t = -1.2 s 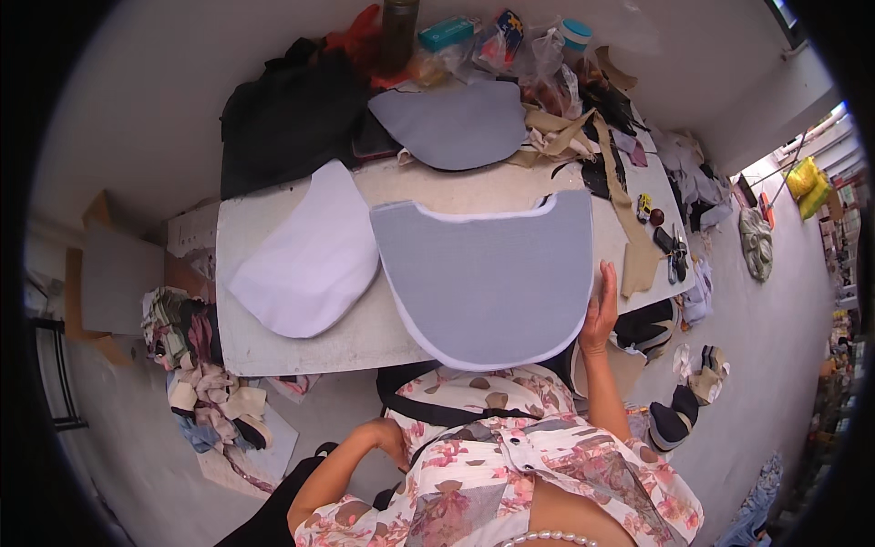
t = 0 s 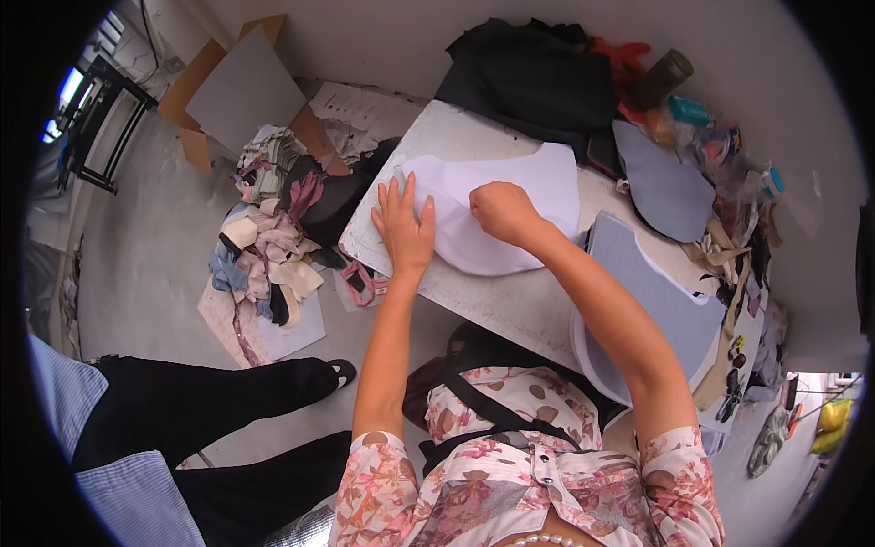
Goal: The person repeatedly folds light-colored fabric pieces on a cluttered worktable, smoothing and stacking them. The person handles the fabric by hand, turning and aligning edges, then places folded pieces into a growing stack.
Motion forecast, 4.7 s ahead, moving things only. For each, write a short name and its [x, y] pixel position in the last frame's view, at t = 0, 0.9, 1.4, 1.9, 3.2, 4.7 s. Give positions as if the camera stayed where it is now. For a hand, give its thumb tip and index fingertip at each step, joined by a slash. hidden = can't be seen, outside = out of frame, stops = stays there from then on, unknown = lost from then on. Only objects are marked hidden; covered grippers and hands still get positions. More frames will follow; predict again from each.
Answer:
thin white fabric piece: [492, 216] [579, 93] [537, 224] [595, 389] [621, 325] [633, 320]
left hand: [427, 202]/[410, 177] [543, 153]/[553, 133] [598, 216]/[610, 199] [578, 310]/[586, 289] [574, 235]/[572, 197] [652, 293]/[660, 246]
right hand: [480, 210]/[481, 210] [642, 200]/[651, 192] [618, 269]/[612, 236] [726, 406]/[729, 396] [704, 323]/[737, 307] [641, 330]/[671, 293]

